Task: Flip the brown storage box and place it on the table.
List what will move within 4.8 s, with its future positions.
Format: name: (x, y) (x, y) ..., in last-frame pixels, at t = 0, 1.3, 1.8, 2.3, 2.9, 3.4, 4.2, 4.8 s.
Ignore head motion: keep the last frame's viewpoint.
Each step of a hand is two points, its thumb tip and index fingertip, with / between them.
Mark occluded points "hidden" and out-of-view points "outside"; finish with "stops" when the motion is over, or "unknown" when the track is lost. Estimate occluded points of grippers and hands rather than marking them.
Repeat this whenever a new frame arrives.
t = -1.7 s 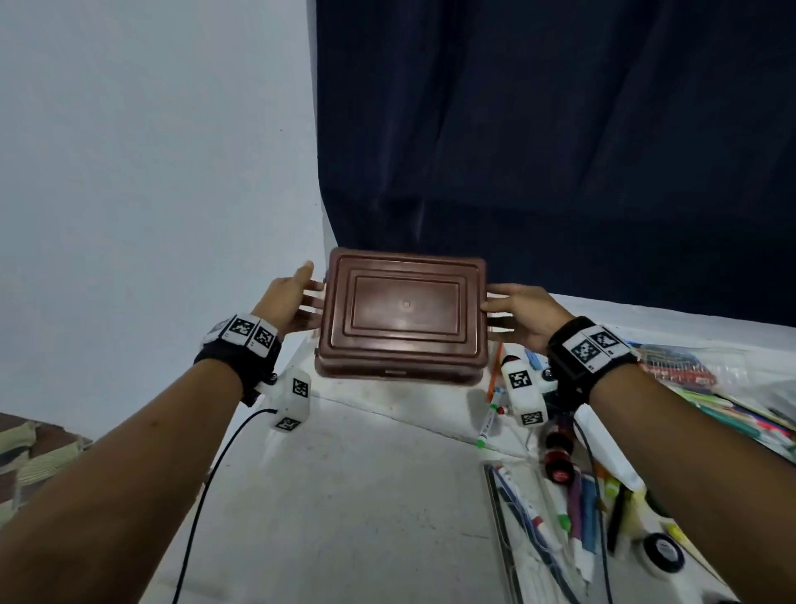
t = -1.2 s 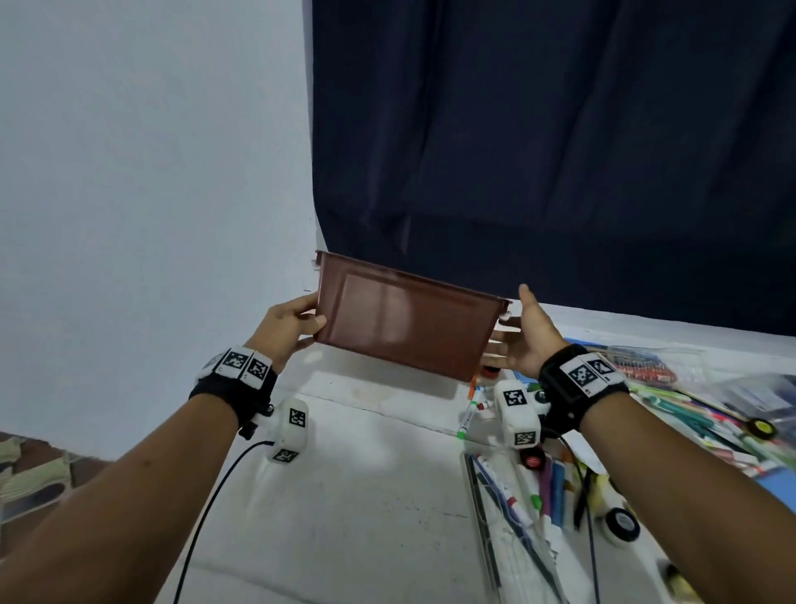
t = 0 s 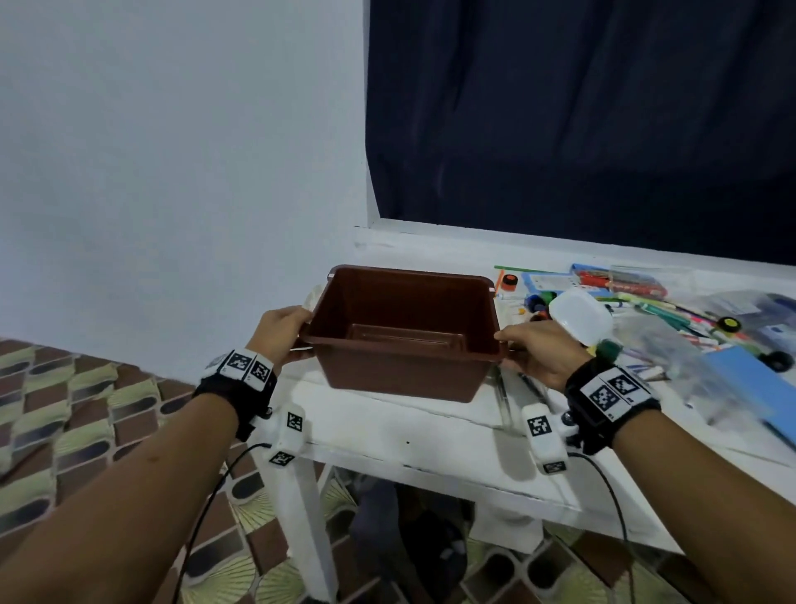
translucent indigo pencil case: hidden hidden outside outside outside outside (789, 314) (789, 314)
left hand: (311, 318)/(320, 323) (729, 339)/(725, 332) outside outside outside outside outside (755, 270)/(751, 276)
right hand: (495, 337)/(495, 335) outside outside outside outside outside outside outside

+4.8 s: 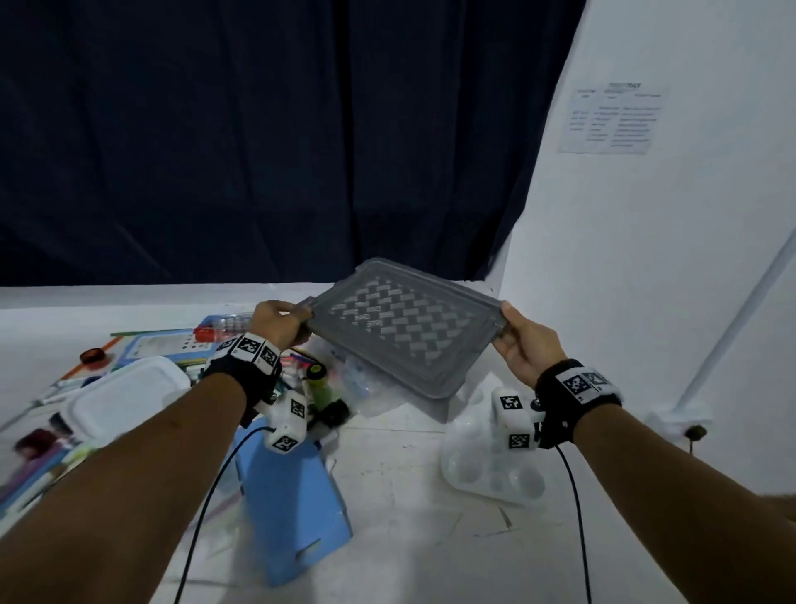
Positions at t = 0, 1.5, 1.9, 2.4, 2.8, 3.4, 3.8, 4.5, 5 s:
gray storage box lid: (404, 324) outside outside outside outside outside outside stops
left hand: (308, 310)/(303, 317) outside outside outside outside outside outside outside outside
right hand: (501, 307)/(491, 309) (31, 260)/(39, 249) (16, 243)/(18, 235) (31, 314)/(36, 317) (16, 372)/(7, 369) (1, 369)/(6, 372) outside outside outside

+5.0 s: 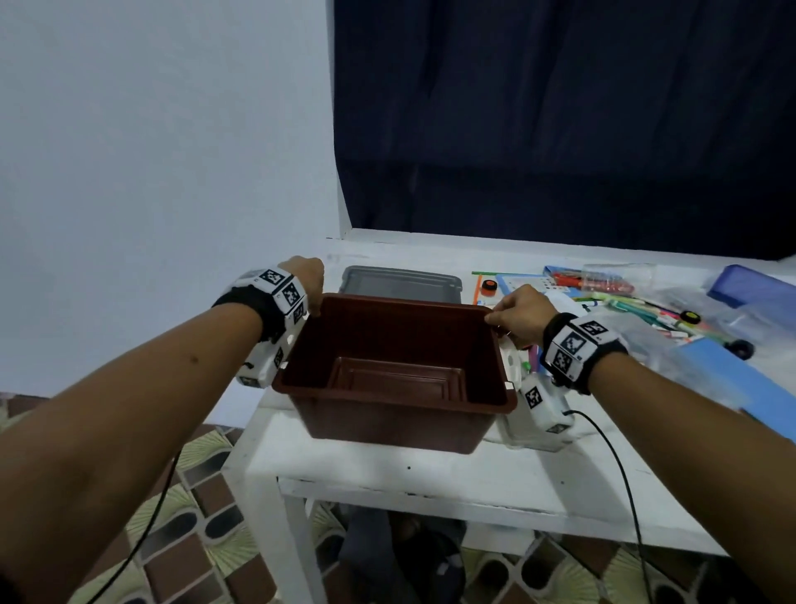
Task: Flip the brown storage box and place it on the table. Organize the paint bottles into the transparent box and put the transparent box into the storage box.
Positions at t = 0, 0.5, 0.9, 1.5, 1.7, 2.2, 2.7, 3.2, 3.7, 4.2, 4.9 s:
brown storage box: (396, 371) (395, 365) (412, 361) stops
long transparent box: (659, 351) (659, 351) (659, 351) (659, 351) (659, 351) (640, 350) (688, 317) (716, 408) (724, 440) (699, 431) (699, 431)
left hand: (316, 321)/(310, 308) (328, 303)/(318, 295) (462, 296)/(451, 296) (676, 340)/(663, 341) (692, 370)/(680, 363) (626, 385)/(642, 377) (659, 310)/(630, 293) (653, 378)/(630, 371) (655, 425)/(649, 438) (648, 414)/(641, 429) (599, 372)/(585, 356)
right hand: (487, 317)/(491, 324) (497, 304)/(504, 315) (598, 353)/(600, 365) (778, 415)/(781, 426) (769, 412)/(775, 417) (712, 389)/(711, 370) outside/(780, 334) outside outside outside (630, 360)/(631, 361)

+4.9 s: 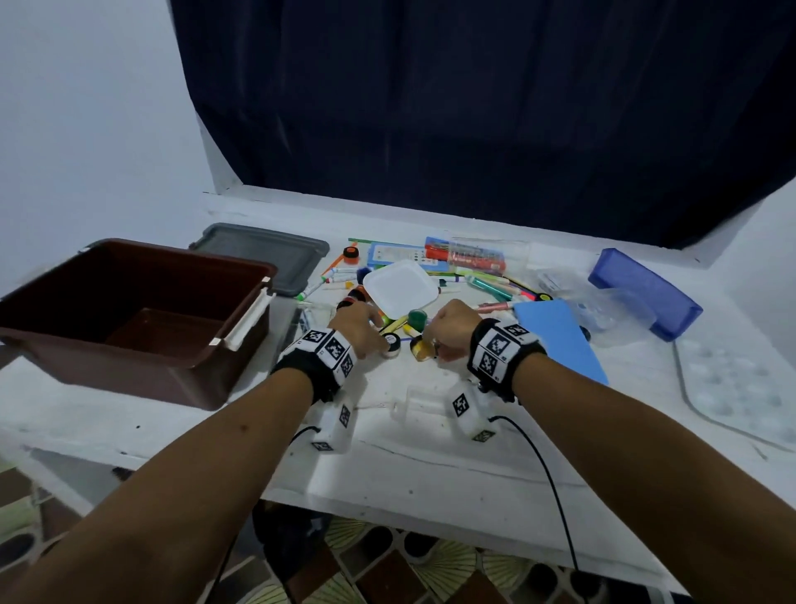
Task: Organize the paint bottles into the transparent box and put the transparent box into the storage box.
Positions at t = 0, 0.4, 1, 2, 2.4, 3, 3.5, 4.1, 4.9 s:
white paint bottle: (391, 344) (392, 341) (424, 340) (424, 397) (423, 397) stops
ochre yellow paint bottle: (420, 349) (416, 351) (456, 359) (447, 404) stops
red paint bottle: (347, 308) (347, 308) (347, 308) (347, 308) (347, 308) (352, 301) (356, 295) (401, 334) (481, 404)
green paint bottle: (417, 320) (417, 320) (417, 320) (417, 320) (417, 320) (416, 320) (417, 322) (459, 310) (509, 415)
left hand: (389, 346)/(382, 328) (396, 346)/(384, 346) (436, 352)/(431, 343) (429, 409)/(429, 381) (429, 403)/(425, 384) (361, 297)/(355, 299) (360, 297)/(346, 298) (411, 302)/(414, 294) (487, 405)/(488, 393)
right hand: (420, 336)/(428, 337) (412, 343)/(421, 346) (459, 357)/(458, 357) (438, 410)/(449, 398) (433, 411)/(445, 394) (418, 319)/(426, 311) (412, 321)/(417, 313) (456, 309)/(447, 294) (496, 423)/(501, 403)

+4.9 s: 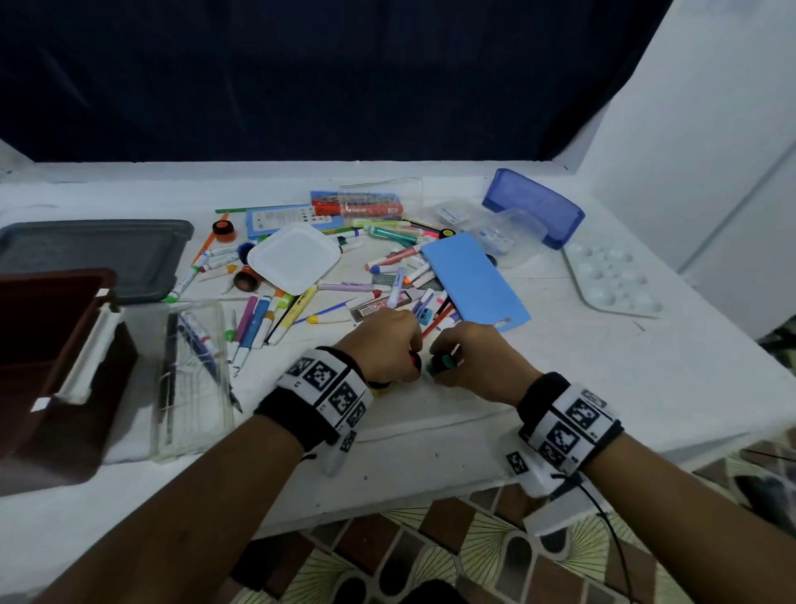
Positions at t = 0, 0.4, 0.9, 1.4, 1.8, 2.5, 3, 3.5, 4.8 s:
lemon yellow paint bottle: (446, 234) (446, 234) (446, 234) (446, 234) (446, 234) (450, 227) (435, 251) (459, 331) (465, 360)
black paint bottle: hidden hidden hidden hidden (491, 260) (496, 255) (481, 260) (488, 338) (483, 359)
left hand: (420, 362)/(419, 349) (415, 376)/(409, 353) (421, 379)/(418, 347) (426, 287)/(421, 284) (442, 230)/(441, 234) (448, 237)/(454, 226) (445, 258)/(442, 249) (463, 344)/(451, 334) (468, 372)/(460, 347)
right hand: (433, 376)/(433, 355) (422, 380)/(428, 353) (427, 378)/(421, 348) (469, 296)/(468, 290) (507, 261)/(495, 251) (493, 264)/(499, 257) (475, 270)/(480, 259) (485, 352)/(474, 333) (480, 367)/(476, 348)

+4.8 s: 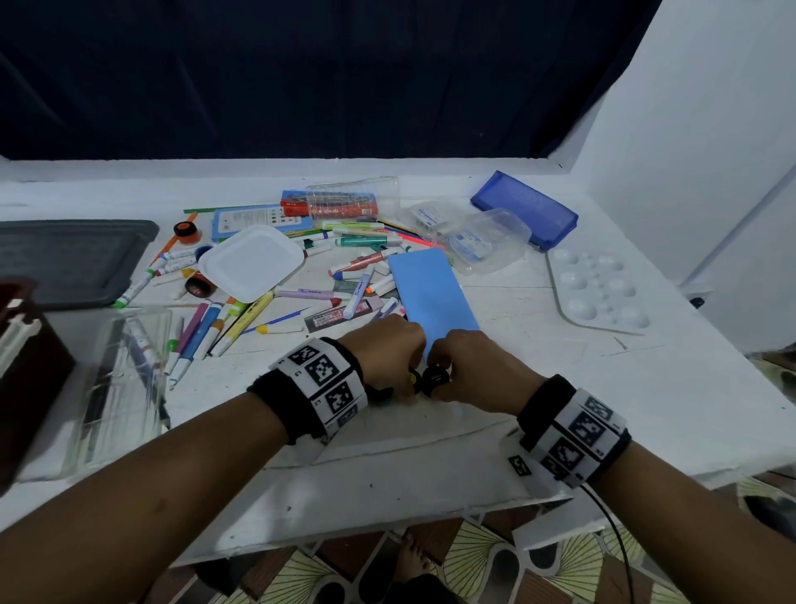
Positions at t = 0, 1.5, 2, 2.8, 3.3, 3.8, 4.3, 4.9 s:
burnt orange paint bottle: (200, 286) (204, 290) (224, 289) (264, 288) (282, 385) (280, 420) (293, 429) (289, 433)
dark blue paint bottle: hidden (267, 234) (259, 236) (345, 274) (343, 398) (326, 416) (312, 426) (311, 427)
white square plastic lid: (251, 263) (313, 263) stops
left hand: (416, 393)/(412, 365) (210, 280)/(193, 284) (207, 280)/(190, 282) (277, 302)/(269, 282) (297, 405)/(296, 368) (296, 430)/(286, 416) (285, 424)/(288, 422) (286, 433)/(276, 434)
right hand: (430, 388)/(429, 366) (287, 262)/(282, 259) (267, 249)/(260, 242) (341, 286)/(331, 269) (339, 410)/(332, 381) (321, 434)/(316, 402) (309, 428)/(314, 424) (307, 427)/(319, 419)

